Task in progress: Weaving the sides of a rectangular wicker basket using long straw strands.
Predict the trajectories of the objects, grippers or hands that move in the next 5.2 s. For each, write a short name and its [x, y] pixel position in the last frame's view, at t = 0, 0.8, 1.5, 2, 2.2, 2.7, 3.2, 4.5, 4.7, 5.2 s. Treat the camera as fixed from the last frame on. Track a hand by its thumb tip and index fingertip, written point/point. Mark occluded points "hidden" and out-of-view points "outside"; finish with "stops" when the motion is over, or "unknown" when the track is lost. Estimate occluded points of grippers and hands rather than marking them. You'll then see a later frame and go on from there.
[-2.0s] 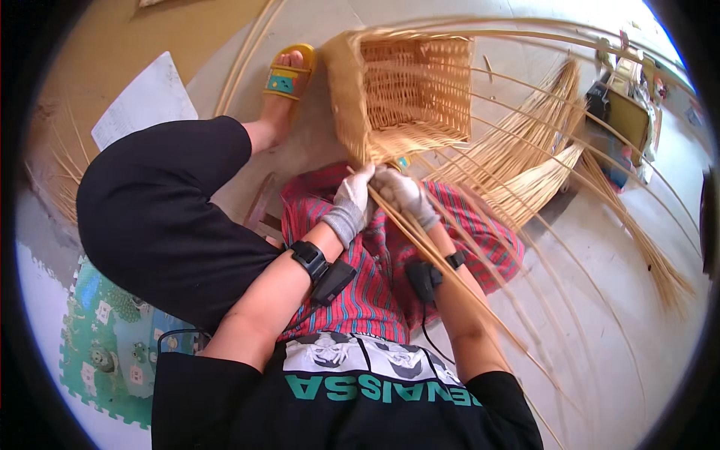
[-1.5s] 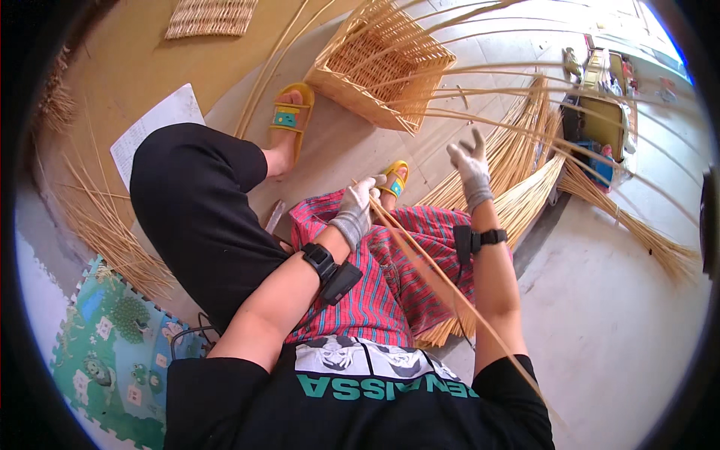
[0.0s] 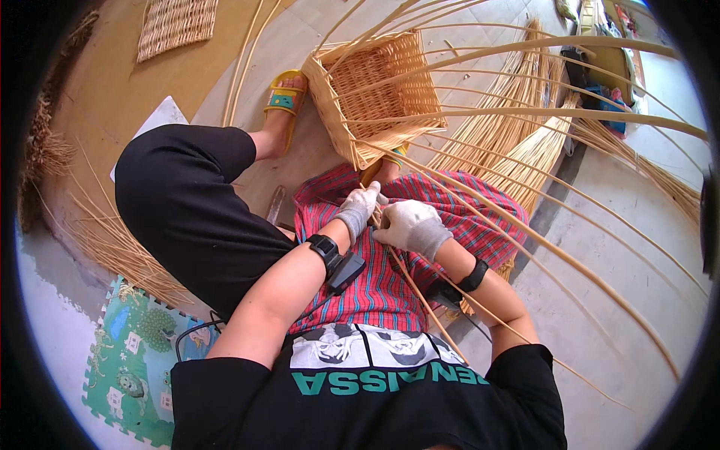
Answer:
rectangular wicker basket: [374, 99] [376, 99] [374, 99] [382, 98] [377, 101] [372, 56] [355, 57] [371, 107] [371, 107] [377, 104]
small bunch of long straw strands: [425, 301] [444, 278] [452, 282] [453, 293] [451, 294] [445, 234] [465, 244] [483, 275] [475, 282] [468, 296]
left hand: [378, 181]/[379, 203] [366, 172]/[378, 177] [370, 174]/[380, 176] [372, 181]/[381, 185] [370, 178]/[378, 182] [340, 115]/[352, 112] [352, 139]/[360, 151] [377, 178]/[389, 183] [378, 179]/[390, 184] [374, 184]/[385, 189]
right hand: [374, 235]/[387, 228] [402, 194]/[400, 202] unknown

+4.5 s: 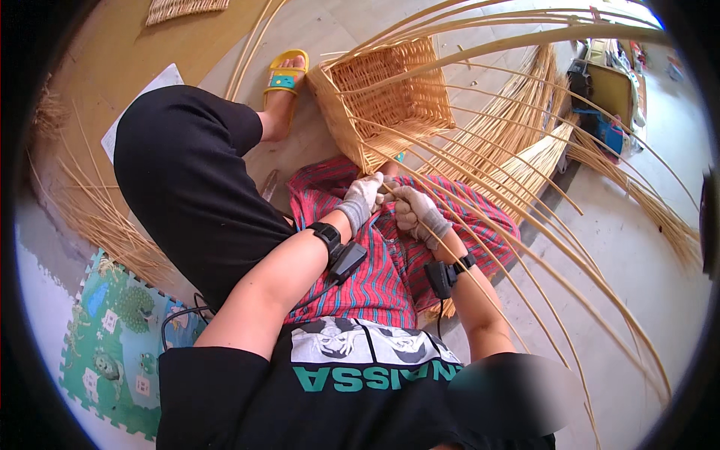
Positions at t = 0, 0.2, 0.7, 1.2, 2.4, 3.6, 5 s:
rectangular wicker basket: [380, 101] [382, 102] [387, 102] [399, 107] [365, 108] [465, 160] [413, 122]
small bunch of long straw strands: [472, 279] [464, 285] [457, 298] [463, 307] hidden hidden hidden
left hand: [376, 173]/[388, 179] [377, 173]/[389, 180] [373, 179]/[383, 185] [370, 180]/[379, 187] [332, 71]/[335, 50] [360, 177]/[368, 146] [317, 167]/[330, 162]
right hand: [395, 189]/[388, 199] [390, 188]/[387, 199] [381, 189]/[377, 200] [375, 184]/[369, 201] [417, 118]/[428, 116] [472, 216]/[494, 202] [460, 155]/[469, 151]

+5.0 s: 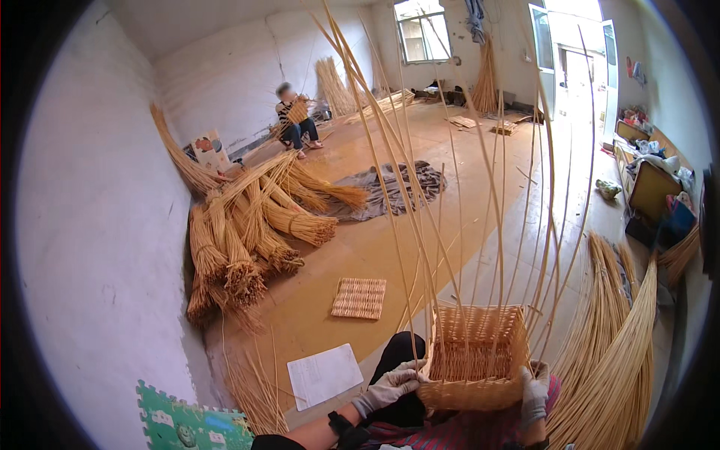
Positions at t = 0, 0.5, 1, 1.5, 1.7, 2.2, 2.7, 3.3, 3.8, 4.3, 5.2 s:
rectangular wicker basket: [475, 358] [479, 365] [473, 366] [479, 363] [475, 357] [470, 361] [479, 357] [476, 356] [476, 356] [477, 357] [488, 352]
long straw weaving strand: hidden hidden hidden hidden [571, 347] hidden hidden [578, 379] [590, 373] [587, 384] [594, 397]
left hand: [419, 385]/[426, 383] [417, 386]/[422, 373] [435, 357]/[439, 334] [443, 365]/[446, 356] [453, 369]/[458, 364] [451, 365]/[463, 345] [460, 362]/[463, 357] [495, 365]/[489, 364] [479, 329]/[484, 323] [518, 370]/[516, 367] [483, 384]/[493, 368]
right hand: [522, 369]/[532, 364] [522, 373]/[533, 364] [485, 356]/[486, 336] [468, 348]/[462, 332] [523, 349]/[519, 342] [511, 299]/[513, 287] [489, 384]/[494, 360] [548, 378]/[553, 367] [508, 384]/[515, 362] [580, 337]/[589, 326] [520, 391]/[523, 380]

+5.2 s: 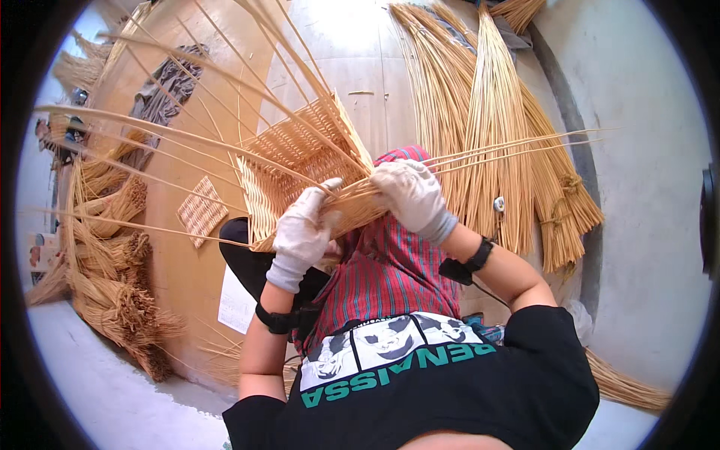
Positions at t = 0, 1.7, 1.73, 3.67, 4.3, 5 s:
long straw weaving strand: [484, 157] hidden hidden [428, 155] [470, 126] [454, 115]
left hand: [335, 208]/[330, 185] [380, 191]/[371, 183] [382, 192]/[372, 183] [368, 212]/[373, 189] [357, 211]/[371, 186] [353, 217]/[365, 188]
right hand: [381, 189]/[374, 176] [372, 160]/[384, 160] [370, 161]/[383, 161] [445, 144]/[453, 139] [433, 151]/[438, 149] [425, 147]/[432, 140]

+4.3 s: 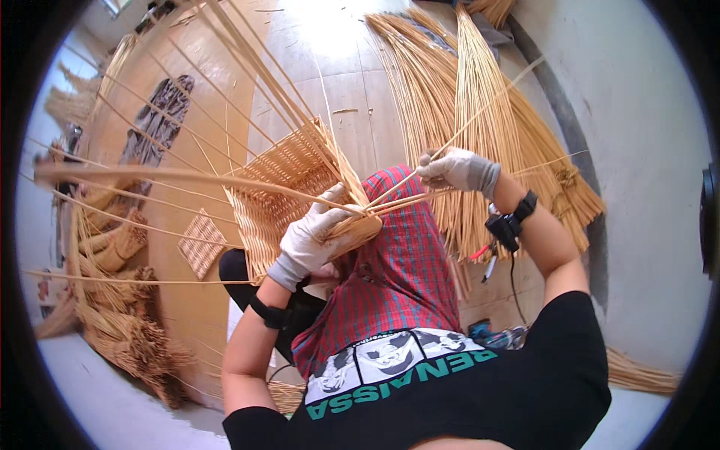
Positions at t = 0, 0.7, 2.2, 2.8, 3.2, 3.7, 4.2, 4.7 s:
long straw weaving strand: [452, 139] [432, 132] [287, 140] [309, 90] [364, 105] [342, 128] hidden hidden
left hand: [348, 238]/[358, 213] [344, 245]/[353, 216] [349, 245]/[358, 223] [349, 239]/[357, 222] [355, 246]/[365, 232] [360, 232]/[363, 223] [358, 232]/[358, 223] [363, 229]/[366, 217]
right hand: [418, 169]/[424, 166] [409, 167]/[416, 159] [281, 136]/[266, 191] [319, 122]/[299, 118] [349, 143]/[350, 142] [344, 142]/[351, 132] [341, 138]/[339, 139] [372, 148]/[375, 151]

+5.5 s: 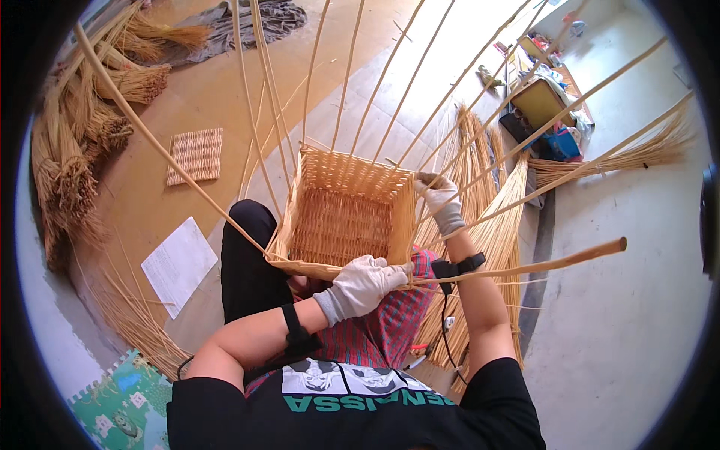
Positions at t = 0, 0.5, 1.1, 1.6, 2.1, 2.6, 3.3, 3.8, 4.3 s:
rectangular wicker basket: [344, 214] [345, 218] [352, 221] [359, 223] [354, 227] [358, 224] [346, 220] [335, 226] [341, 238]
long straw weaving strand: hidden hidden [468, 297] [422, 211] hidden hidden hidden hidden hidden
left hand: [392, 286]/[406, 276] [391, 286]/[400, 280] [378, 279]/[382, 266] [387, 289]/[384, 277] [377, 295]/[396, 259] [368, 292]/[383, 285] [363, 282]/[375, 279] [359, 257]/[355, 259] [358, 273]/[352, 273]
right hand: [412, 181]/[414, 178] [403, 184]/[414, 175] [434, 286]/[416, 291] [408, 223]/[404, 220] [419, 201]/[413, 179] [390, 235]/[388, 219] [375, 288]/[392, 268] [350, 284]/[351, 289] [371, 227]/[367, 211]

